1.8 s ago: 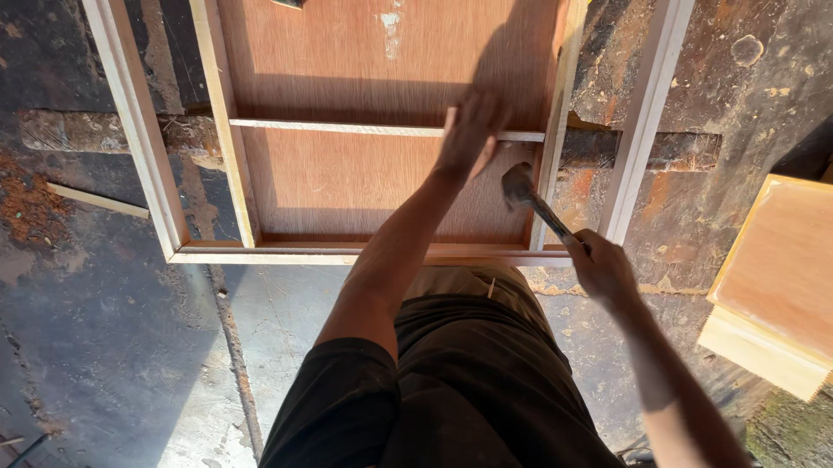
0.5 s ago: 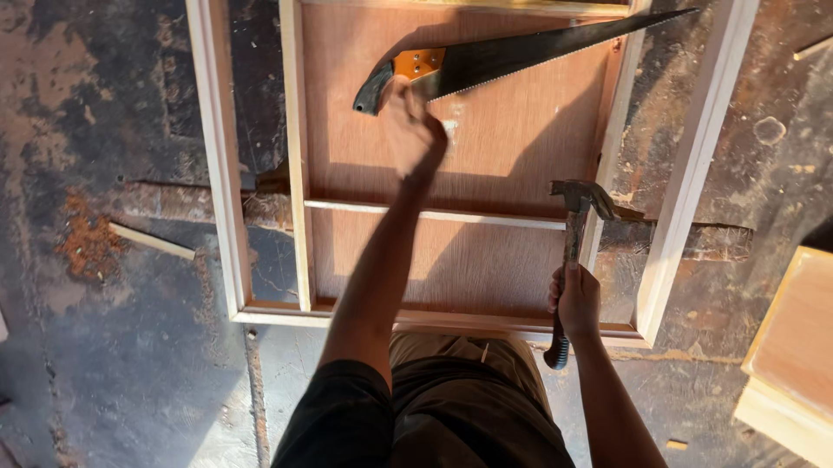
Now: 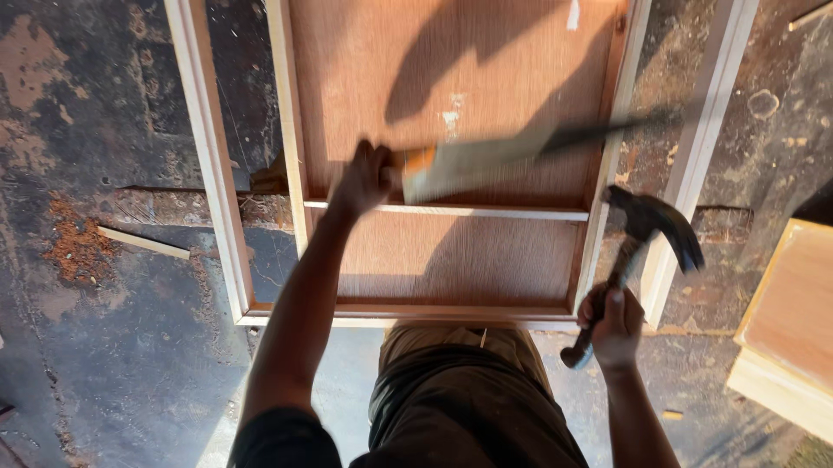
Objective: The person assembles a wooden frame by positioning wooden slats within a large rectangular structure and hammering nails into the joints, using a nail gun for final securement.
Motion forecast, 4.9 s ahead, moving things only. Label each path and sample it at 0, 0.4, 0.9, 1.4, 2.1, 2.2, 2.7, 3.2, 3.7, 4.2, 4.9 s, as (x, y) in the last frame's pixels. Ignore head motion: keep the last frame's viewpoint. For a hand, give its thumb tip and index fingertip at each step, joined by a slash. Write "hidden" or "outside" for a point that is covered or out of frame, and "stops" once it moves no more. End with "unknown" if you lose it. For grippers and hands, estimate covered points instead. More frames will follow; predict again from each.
claw hammer: (622, 264) (570, 208) (701, 56) (654, 55) (477, 70) (422, 55) (350, 17) (349, 27) (397, 98) (490, 230) (419, 332)
hand saw with orange and black handle: (495, 159) (474, 267) (465, 266) stops
left hand: (386, 171)/(389, 159) (384, 273)/(384, 228) (510, 15)/outside (523, 1)/outside outside outside/(294, 6) outside/(302, 7) outside outside/(298, 12) (320, 151)/(290, 131) (318, 385)/(313, 368)
right hand: (620, 286)/(594, 301) (574, 226)/(555, 244) (699, 78)/(659, 106) (656, 75)/(629, 102) (482, 97)/(472, 125) (424, 78)/(426, 96) (356, 33)/(367, 65) (353, 41)/(363, 73) (395, 105)/(410, 131) (488, 238)/(489, 256) (416, 338)/(430, 352)

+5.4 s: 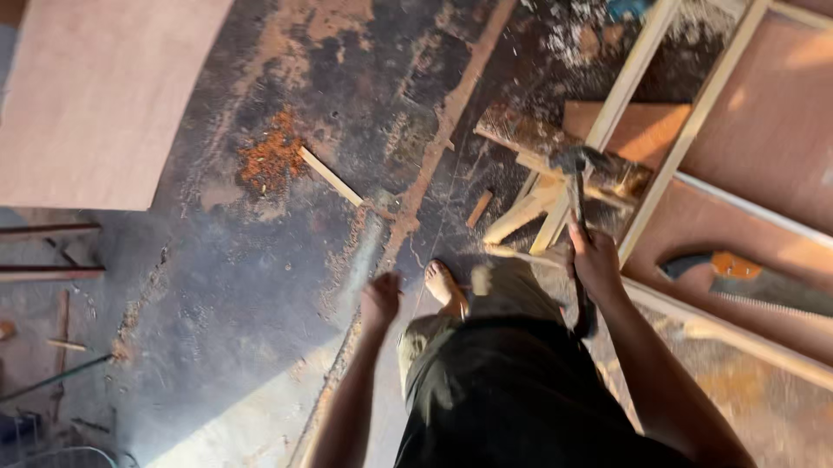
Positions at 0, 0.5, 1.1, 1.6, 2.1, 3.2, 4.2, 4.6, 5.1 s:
claw hammer: (579, 221) (554, 98) outside outside outside outside outside outside outside
left hand: (397, 274)/(397, 286) (475, 68)/(471, 69) outside outside outside outside outside outside outside
right hand: (570, 226)/(571, 251) (554, 94)/(542, 118) outside outside outside outside outside outside outside

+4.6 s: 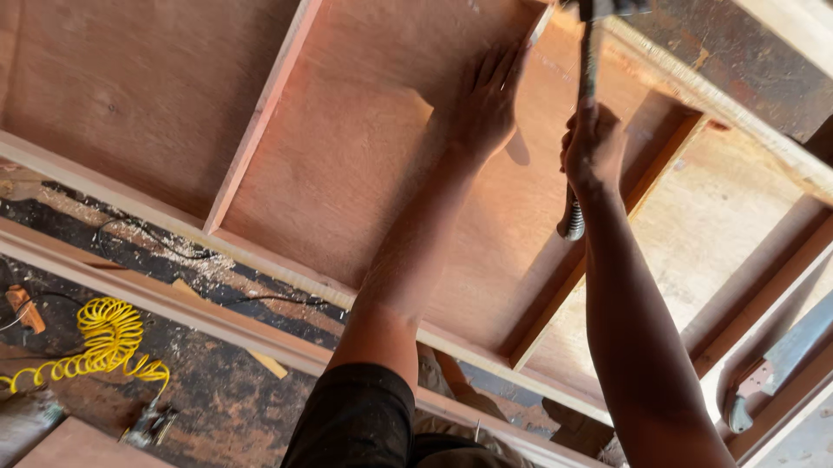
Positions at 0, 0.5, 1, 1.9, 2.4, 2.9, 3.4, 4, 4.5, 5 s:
claw hammer: (587, 91) (496, 300) (182, 339) (176, 200) outside outside (323, 436) outside (91, 449) hidden
left hand: (495, 87)/(520, 41) (361, 222)/(317, 201) (211, 231)/(236, 216) (227, 225)/(233, 214) (232, 226)/(242, 221) (219, 227)/(238, 219) (235, 342)/(256, 320) outside outside (97, 443)/(102, 438)
right hand: (585, 99)/(566, 135) (545, 233)/(528, 260) (300, 283)/(318, 292) (329, 194)/(338, 209) outside/(403, 15) (268, 103)/(280, 140) (399, 384)/(415, 378) outside (236, 262)/(246, 260) (37, 206)/(29, 192)

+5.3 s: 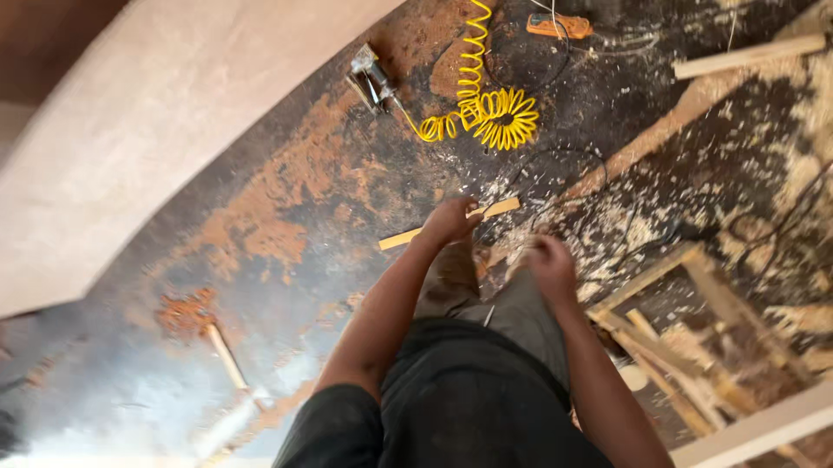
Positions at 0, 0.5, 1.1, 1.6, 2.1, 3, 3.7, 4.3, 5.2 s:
pneumatic nail gun: (371, 78) (371, 78) (378, 77) (442, 81) (783, 205) outside outside outside outside
yellow coiled air hose: (501, 120) (506, 118) (526, 127) (512, 111) (604, 99) outside outside outside outside
left hand: (481, 217)/(473, 202) (403, 113)/(401, 109) (388, 92)/(379, 84) (403, 106)/(403, 109) (686, 157)/(707, 143) outside outside outside outside
right hand: (537, 256)/(544, 241) (402, 104)/(407, 106) (391, 80)/(400, 70) (436, 97)/(455, 93) (776, 203)/(782, 207) outside outside outside outside

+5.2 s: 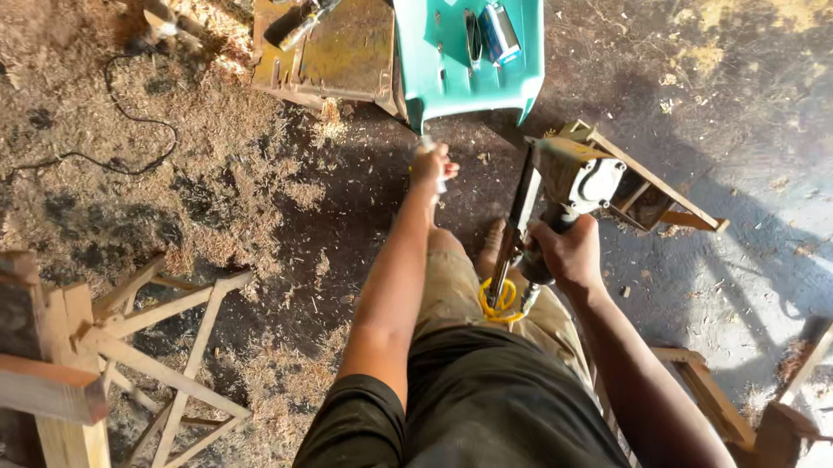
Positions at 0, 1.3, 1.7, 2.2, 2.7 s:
pneumatic nail gun: (560, 195) (535, 98) (530, 98) (537, 105) (538, 107)
yellow coiled air hose: (500, 300) (476, 143) (479, 142) stops
left hand: (437, 149)/(445, 151) (472, 21)/(474, 15) (495, 34)/(497, 22) (484, 45)/(483, 46) (486, 40)/(484, 40)
right hand: (533, 225)/(534, 231) (513, 105)/(510, 112) (508, 105)/(507, 111) (514, 110)/(511, 115) (513, 113)/(513, 117)

